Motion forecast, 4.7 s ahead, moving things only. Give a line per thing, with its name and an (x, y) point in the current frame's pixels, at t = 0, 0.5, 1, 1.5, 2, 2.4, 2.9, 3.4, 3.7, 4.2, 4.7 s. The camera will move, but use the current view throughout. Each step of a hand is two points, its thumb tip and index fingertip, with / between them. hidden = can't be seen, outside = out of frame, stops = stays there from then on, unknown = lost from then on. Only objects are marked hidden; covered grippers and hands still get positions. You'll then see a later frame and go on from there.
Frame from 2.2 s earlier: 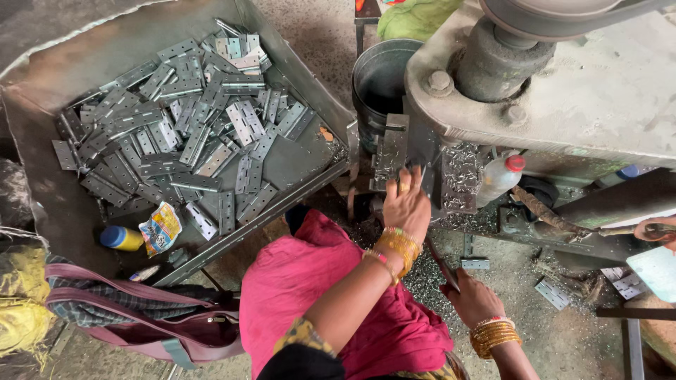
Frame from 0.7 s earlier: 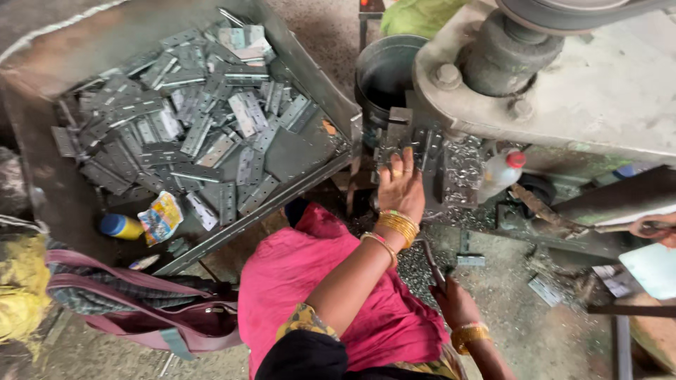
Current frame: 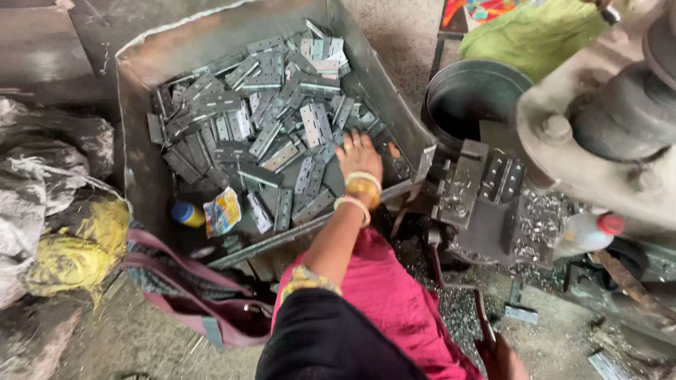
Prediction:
bent metal lever handle: (481, 308) (483, 305) (479, 309) (495, 308) (487, 309) (486, 318) (489, 309) (491, 311) (493, 309) (498, 306) (493, 302)
steel hinge: (364, 131) (358, 155) (477, 213) (499, 217) (503, 199) (506, 194) (506, 181) (511, 189) hidden hidden hidden
steel hinge: hidden hidden hidden hidden hidden hidden hidden hidden (510, 252) (501, 248) (507, 209)
left hand: (375, 157)/(367, 142) (357, 172)/(352, 168) (454, 218)/(451, 211) (483, 235)/(482, 223) (491, 227)/(488, 214) (489, 217)/(487, 206) (490, 210)/(488, 202) (488, 229)/(483, 212) (501, 257)/(511, 240) (476, 261)/(475, 252) (486, 233)/(485, 226)
right hand: (482, 339)/(493, 334) (480, 332)/(491, 333) (475, 335)/(488, 333) (496, 331)/(512, 330) (485, 333)/(496, 329) (486, 337)/(500, 337) (488, 340)/(502, 331) (488, 337)/(502, 337) (489, 328)/(506, 325) (492, 324)/(513, 323) (487, 328)/(498, 330)

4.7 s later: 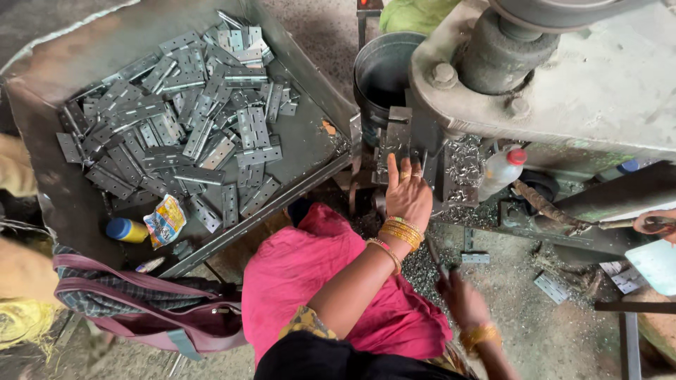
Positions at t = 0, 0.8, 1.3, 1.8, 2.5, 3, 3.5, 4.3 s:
bent metal lever handle: (436, 259) (432, 267) (424, 268) (443, 280) (432, 272) (431, 262) (437, 262) (436, 264)
steel hinge: (421, 169) (418, 156) (404, 149) (411, 156) stops
steel hinge: hidden hidden hidden (251, 151) (264, 176) (352, 161) (402, 195) (415, 175)
left hand: (413, 196)/(412, 190) (411, 185)/(410, 173) (406, 181)/(404, 160) (261, 156)/(250, 148) (282, 178)/(279, 173) (350, 191)/(352, 182) (402, 214)/(400, 194) (411, 202)/(407, 192)

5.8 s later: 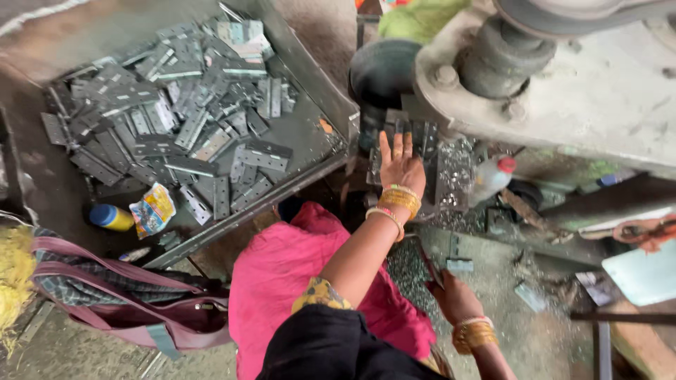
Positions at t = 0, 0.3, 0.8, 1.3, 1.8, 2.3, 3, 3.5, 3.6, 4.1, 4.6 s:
bent metal lever handle: (428, 262) (420, 259) (428, 260) (432, 258) (430, 243) (431, 262) (423, 268) (425, 274) (422, 270) (422, 269) (431, 259)
steel hinge: hidden hidden hidden (427, 171) (413, 172) (415, 166) (421, 151) (421, 144) stops
steel hinge: (266, 156) (266, 156) (266, 156) (266, 156) (266, 156) (266, 156) (266, 156) (266, 156) (266, 156) (226, 152) (415, 172)
left hand: (411, 164)/(409, 160) (408, 167)/(408, 160) (410, 169)/(410, 161) (429, 184)/(429, 175) (406, 198)/(407, 182) (407, 193)/(406, 188) (408, 176)/(408, 164) (374, 180)/(375, 165) (327, 175)/(328, 168) (240, 167)/(235, 157) (418, 204)/(419, 184)
right hand: (427, 284)/(438, 281) (424, 283)/(434, 275) (426, 284)/(437, 281) (428, 272)/(439, 266) (430, 267)/(447, 261) (431, 283)/(441, 285) (420, 286)/(429, 283) (420, 298)/(432, 297) (420, 294)/(430, 293) (419, 293)/(425, 291) (429, 281)/(438, 273)

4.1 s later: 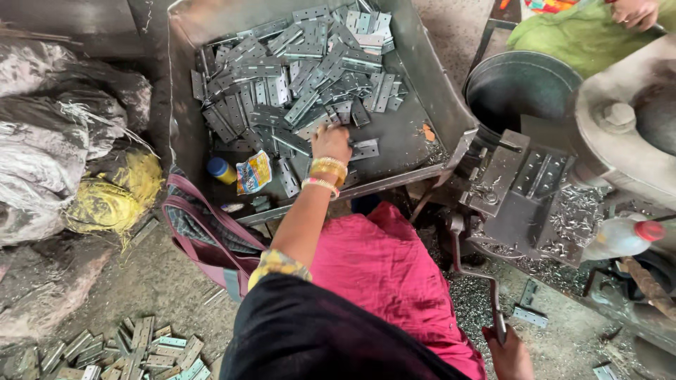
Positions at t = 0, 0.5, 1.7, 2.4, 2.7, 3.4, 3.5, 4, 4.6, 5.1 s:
bent metal lever handle: (495, 306) (523, 302) (526, 306) (519, 305) (512, 305) (527, 290) (526, 303) (539, 293) (524, 295) (510, 318)
steel hinge: (340, 132) (540, 204) (540, 205) (546, 189) (550, 178) hidden hidden hidden hidden hidden
steel hinge: hidden hidden hidden hidden hidden (543, 235) (559, 240) (545, 221) (556, 186) (553, 195)
left hand: (346, 149)/(345, 138) (525, 239)/(533, 218) (526, 229)/(521, 215) (527, 212)/(523, 203) (530, 205)/(528, 195) (521, 249)/(527, 242) (545, 240)/(549, 227) (513, 238)/(519, 221) (520, 225)/(522, 207) (525, 217)/(524, 203)
right hand: (485, 330)/(492, 330) (504, 323)/(517, 318) (506, 323)/(518, 328) (501, 325)/(513, 327) (499, 326)/(510, 325) (510, 313)/(525, 317) (508, 312)/(524, 313) (519, 314)/(540, 318) (503, 327)/(513, 325) (503, 331)/(515, 324)

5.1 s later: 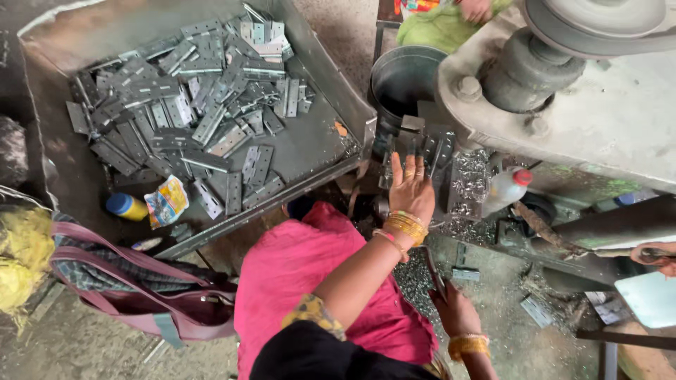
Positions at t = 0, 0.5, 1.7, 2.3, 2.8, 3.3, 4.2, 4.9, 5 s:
bent metal lever handle: (434, 271) (427, 256) (491, 259) (467, 259) (463, 254) (463, 254) (459, 246) (441, 258) (437, 266)
steel hinge: (435, 154) (427, 139) (442, 143) (442, 143) (442, 143) (442, 143) (442, 143) (442, 143) hidden
steel hinge: hidden hidden hidden (177, 182) (359, 205) (372, 209) (430, 178) (432, 157) (431, 162)
left hand: (425, 179)/(423, 166) (417, 170)/(414, 161) (326, 129)/(321, 122) (211, 192)/(206, 183) (351, 217)/(356, 198) (371, 208)/(365, 211) (421, 204)/(421, 191) (429, 183)/(425, 170) (428, 184)/(423, 175)
right hand: (435, 284)/(444, 274) (423, 278)/(432, 277) (437, 262)/(449, 262) (433, 263)/(449, 248) (359, 234)/(370, 196) (375, 225)/(373, 206) (456, 267)/(462, 263) (431, 277)/(441, 278) (431, 278)/(441, 277)

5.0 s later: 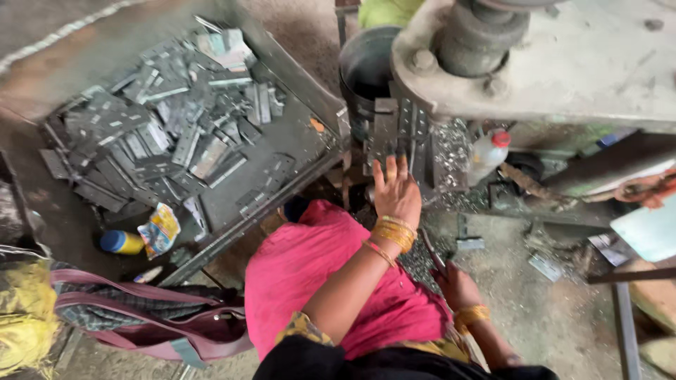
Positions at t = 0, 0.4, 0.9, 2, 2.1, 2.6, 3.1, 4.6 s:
bent metal lever handle: (433, 252) (435, 250) (439, 247) (441, 235) (440, 236) (438, 247) (441, 238) (425, 254)
steel hinge: (410, 153) (412, 137) (415, 138) hidden hidden hidden hidden hidden
steel hinge: hidden hidden hidden (406, 167) (413, 174) (414, 152) (419, 128) (417, 124)
steel hinge: (277, 171) (277, 171) (277, 171) (277, 171) (277, 171) (277, 171) (277, 171) (265, 163)
left hand: (410, 175)/(405, 167) (409, 168)/(406, 163) (406, 162)/(405, 152) (405, 190)/(405, 180) (402, 195)/(407, 181) (411, 173)/(409, 164) (408, 165)/(406, 161) (265, 177)/(254, 165)

